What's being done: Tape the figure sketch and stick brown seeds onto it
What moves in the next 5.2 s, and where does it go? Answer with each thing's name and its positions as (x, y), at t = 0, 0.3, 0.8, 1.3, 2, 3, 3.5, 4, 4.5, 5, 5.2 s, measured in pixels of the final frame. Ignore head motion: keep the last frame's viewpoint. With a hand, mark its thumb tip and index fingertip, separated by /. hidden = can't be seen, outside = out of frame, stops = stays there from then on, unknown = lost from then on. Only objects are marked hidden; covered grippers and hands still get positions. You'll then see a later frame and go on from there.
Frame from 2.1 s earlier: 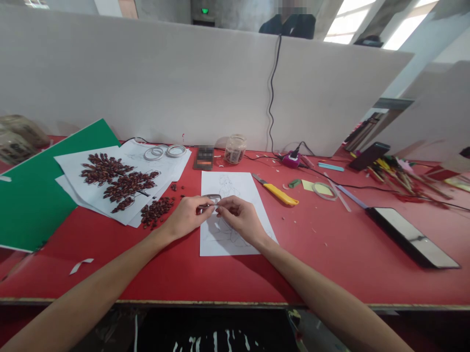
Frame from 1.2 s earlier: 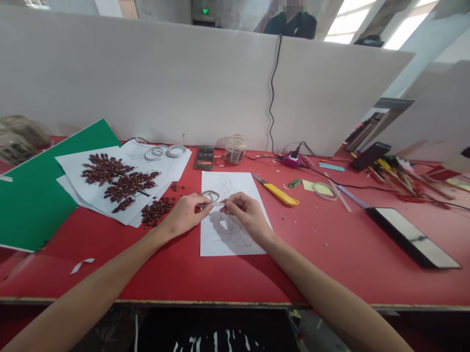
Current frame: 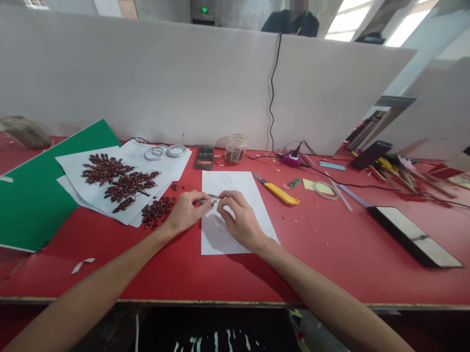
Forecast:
white tape roll: (209, 198) (200, 192) (197, 190) stops
short white tape strip: hidden (222, 208) (218, 206) (218, 205) (218, 206) (216, 230) stops
left hand: (210, 200)/(212, 205) (208, 200)/(209, 195) (213, 203)/(213, 207) (213, 201)/(212, 206) (209, 200)/(209, 206) (210, 221)/(215, 215) (205, 224)/(215, 217) (207, 228)/(216, 216) stops
right hand: (223, 208)/(219, 210) (222, 210)/(220, 207) (221, 209)/(216, 201) (227, 206)/(224, 203) (228, 208)/(224, 208) (222, 236)/(217, 233) stops

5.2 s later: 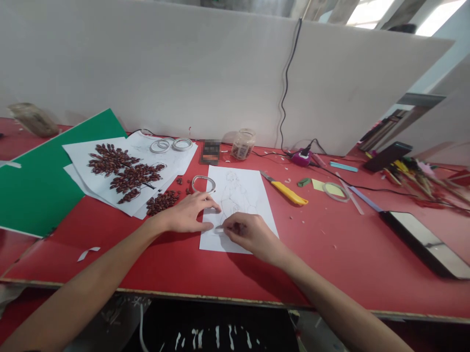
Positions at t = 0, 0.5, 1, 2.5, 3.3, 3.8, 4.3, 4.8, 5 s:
short white tape strip: (221, 229) (230, 225) (230, 221) (231, 218) (234, 217) hidden hidden hidden hidden
left hand: (213, 225)/(221, 213) (213, 241)/(226, 213) (228, 250)/(231, 212) (217, 244)/(224, 238) (219, 245)/(226, 240) (220, 245)/(225, 241) (220, 246)/(218, 245) (212, 208)/(213, 206) (210, 193)/(209, 195)
right hand: (230, 231)/(224, 231) (241, 218)/(237, 216) (237, 222)/(233, 220) (237, 227)/(233, 220) (238, 225)/(237, 217) (231, 228)/(233, 206) (242, 222)/(241, 206) (247, 214)/(246, 201) (251, 202)/(247, 194)

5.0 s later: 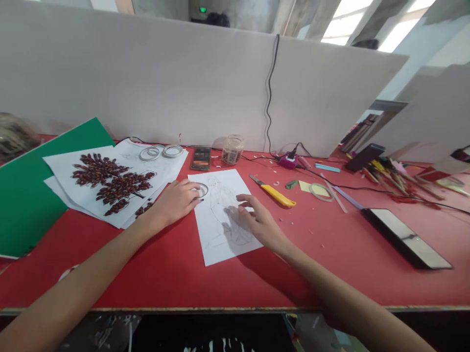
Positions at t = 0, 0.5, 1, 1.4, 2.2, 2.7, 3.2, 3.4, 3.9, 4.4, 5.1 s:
white tape roll: (197, 191) (218, 197) (216, 199) (216, 201) (217, 203) (200, 193) stops
short white tape strip: hidden hidden hidden hidden hidden (224, 208) (222, 206) (225, 207) (230, 229) (228, 237) (229, 237)
left hand: (200, 198)/(200, 201) (223, 203)/(226, 200) (223, 206)/(226, 202) (224, 208)/(230, 206) (223, 206)/(227, 214) (223, 205)/(225, 203) (220, 201)/(220, 204) (222, 204)/(222, 208) (213, 221)/(219, 221) (208, 238)/(217, 234) (207, 238)/(216, 234)
right hand: (241, 205)/(237, 198) (231, 206)/(224, 193) (229, 206)/(228, 202) (227, 208)/(227, 207) (232, 209)/(226, 211) (230, 212)/(225, 207) (231, 206)/(229, 192) (230, 206)/(231, 208) (233, 224)/(233, 227) (235, 236)/(229, 236) (234, 237)/(229, 237)

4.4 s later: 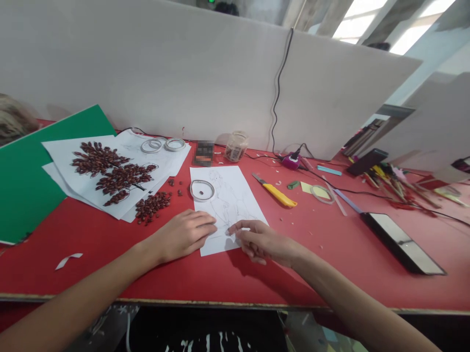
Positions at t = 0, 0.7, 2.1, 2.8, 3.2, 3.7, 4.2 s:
right hand: (236, 234)/(230, 233) (235, 235)/(229, 234) (233, 234)/(230, 234) (236, 232)/(232, 235) (245, 251)/(228, 231) stops

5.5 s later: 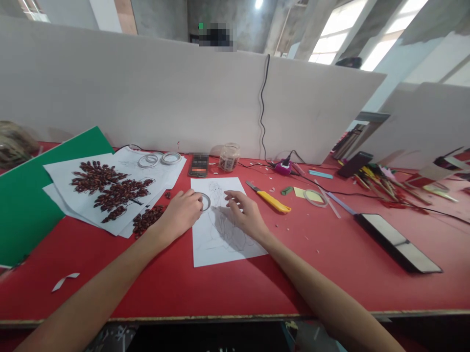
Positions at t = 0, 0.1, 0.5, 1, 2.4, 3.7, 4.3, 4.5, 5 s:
white tape roll: (201, 201) (204, 199) (208, 198) (206, 199) (209, 204) (209, 206) (199, 202) stops
left hand: (201, 207)/(200, 212) (203, 208)/(203, 212) (210, 207)/(214, 207) (211, 206)/(217, 205) (215, 212)/(219, 212) (216, 212)/(220, 214) (214, 206)/(218, 204) (214, 206)/(215, 209) (214, 205)/(214, 208)
right hand: (232, 200)/(225, 193) (230, 204)/(223, 196) (221, 214)/(214, 195) (224, 213)/(214, 204) (219, 212)/(218, 209) (224, 211)/(220, 213) (224, 215)/(220, 207) (223, 215)/(218, 208) (224, 209)/(222, 206)

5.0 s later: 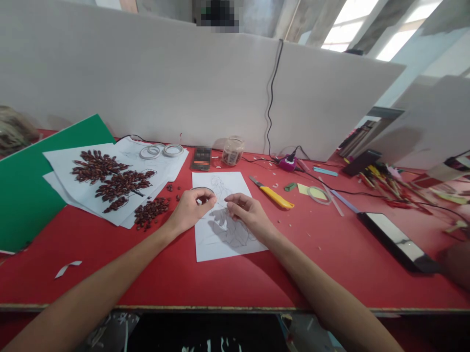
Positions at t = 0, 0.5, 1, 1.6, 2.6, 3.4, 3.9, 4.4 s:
short white tape strip: (221, 203) (226, 210) (221, 232) stops
left hand: (217, 198)/(216, 202) (212, 204)/(214, 208) (205, 226)/(210, 227) (205, 229)/(211, 229) (206, 231)/(215, 230) (205, 234)/(220, 233) stops
right hand: (227, 203)/(225, 200) (229, 208)/(232, 213) (223, 233)/(221, 235) (223, 231)/(226, 239) stops

